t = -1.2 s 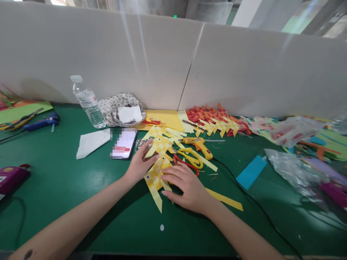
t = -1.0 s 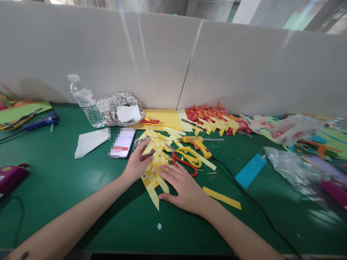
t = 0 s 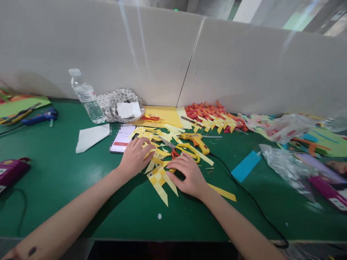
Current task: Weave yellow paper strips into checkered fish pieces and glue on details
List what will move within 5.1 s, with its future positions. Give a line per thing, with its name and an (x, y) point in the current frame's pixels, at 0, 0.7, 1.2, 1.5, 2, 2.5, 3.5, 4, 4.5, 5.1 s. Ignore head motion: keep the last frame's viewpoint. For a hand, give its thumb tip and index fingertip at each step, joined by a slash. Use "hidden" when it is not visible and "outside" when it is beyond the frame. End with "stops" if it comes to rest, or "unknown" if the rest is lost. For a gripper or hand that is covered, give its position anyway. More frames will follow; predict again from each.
long yellow woven paper fish chain: (153, 145) (149, 144) (149, 143) (147, 143) (146, 142) (146, 143) (148, 143) stops
yellow hot glue gun: (196, 140) (201, 137) (170, 144) (169, 144) (167, 144) (167, 144) (195, 131) (204, 139) (201, 139) (201, 139)
left hand: (153, 151)/(154, 148) (148, 147)/(151, 160) (149, 148)/(151, 161) (149, 148)/(151, 161) (149, 148)/(151, 161) (149, 149)/(150, 162) (154, 156)/(148, 165) (161, 184)/(154, 168) (163, 177)/(156, 172) (155, 159)/(150, 161)
right hand: (168, 172)/(167, 169) (199, 139)/(207, 137) (176, 149)/(177, 143) (176, 150)/(176, 145) (176, 149)/(177, 151) (176, 149)/(179, 155) (196, 139)/(201, 144) (207, 140)/(211, 140) (164, 170)/(166, 165) (168, 162)/(174, 168)

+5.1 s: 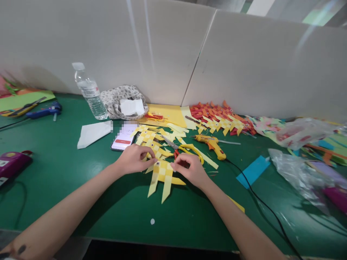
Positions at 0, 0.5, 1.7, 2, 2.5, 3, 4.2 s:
right hand: (170, 163)/(176, 169) (171, 163)/(178, 171) (169, 165)/(176, 172) (176, 165)/(180, 170) (191, 146)/(191, 149) (212, 137)/(209, 134) (173, 162)/(171, 162)

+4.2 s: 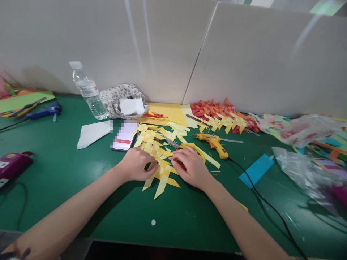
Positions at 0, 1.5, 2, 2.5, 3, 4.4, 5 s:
right hand: (174, 161)/(171, 162) (174, 164)/(165, 158) (169, 157)/(162, 155) (169, 155)/(163, 153) (180, 150)/(179, 152) (161, 159)/(155, 152) (168, 155)/(167, 155)

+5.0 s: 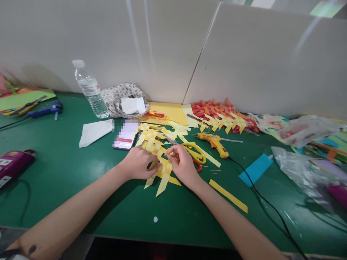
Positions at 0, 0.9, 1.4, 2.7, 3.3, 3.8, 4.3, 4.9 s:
long yellow woven paper fish chain: (152, 143) (155, 145) (155, 147) (174, 141) (181, 143) (182, 156) (180, 157) (173, 154)
yellow checkered paper fish piece: (165, 170) (165, 169) (165, 169) (168, 181) (178, 177) (175, 190) (176, 191) (169, 183)
left hand: (156, 164)/(154, 165) (149, 144)/(150, 140) (142, 136)/(140, 130) (170, 171)/(178, 159) (159, 151)/(161, 139) (164, 157)/(171, 170) (174, 182)/(172, 170) (171, 168)/(167, 155)
right hand: (170, 154)/(169, 154) (177, 150)/(181, 147) (193, 144)/(194, 145) (166, 161)/(172, 143) (181, 147)/(181, 141) (186, 143)/(190, 140) (183, 144)/(186, 140) (181, 149)/(185, 133)

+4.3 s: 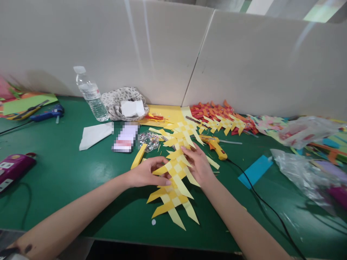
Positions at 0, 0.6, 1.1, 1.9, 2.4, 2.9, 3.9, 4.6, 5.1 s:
long yellow woven paper fish chain: (178, 159) (171, 156) (161, 151) (162, 148) (159, 146) (155, 144) stops
yellow checkered paper fish piece: (173, 194) (167, 185) (166, 175) (167, 169) (167, 172) (167, 172) (166, 171) (167, 175) (167, 175)
short pale yellow paper strip: hidden hidden hidden hidden hidden hidden (168, 116) (160, 138) (167, 161)
left hand: (171, 184)/(170, 172) (169, 170)/(165, 157) (164, 162)/(159, 152) (162, 157)/(157, 148) (160, 158)/(162, 151) (158, 158)/(162, 152) (159, 157)/(162, 152) (152, 148)/(148, 140) (164, 166)/(163, 165)
right hand: (181, 147)/(184, 143) (178, 151)/(183, 136) (177, 149)/(182, 137) (174, 153)/(176, 149) (175, 150)/(174, 156) (168, 120)/(168, 122) (169, 114)/(168, 115) (155, 134)/(153, 133) (172, 161)/(167, 158)

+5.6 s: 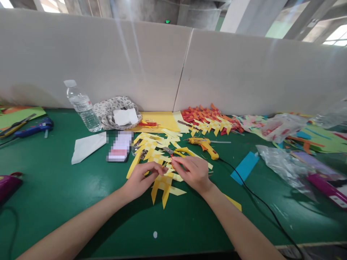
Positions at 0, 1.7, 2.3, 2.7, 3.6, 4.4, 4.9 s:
dark slim craft knife: (185, 123) (185, 123) (185, 123) (184, 123) (178, 140) (180, 148) (183, 145)
short pale yellow paper strip: (168, 173) (165, 169) (164, 169) (165, 159) (164, 169) stops
left hand: (159, 170)/(162, 174) (160, 164)/(164, 163) stops
right hand: (175, 161)/(173, 160) (186, 157)/(182, 156) (186, 123)/(189, 121) (186, 125)/(188, 123) (190, 137)/(185, 138) (183, 145)/(177, 151) (186, 145)/(181, 154)

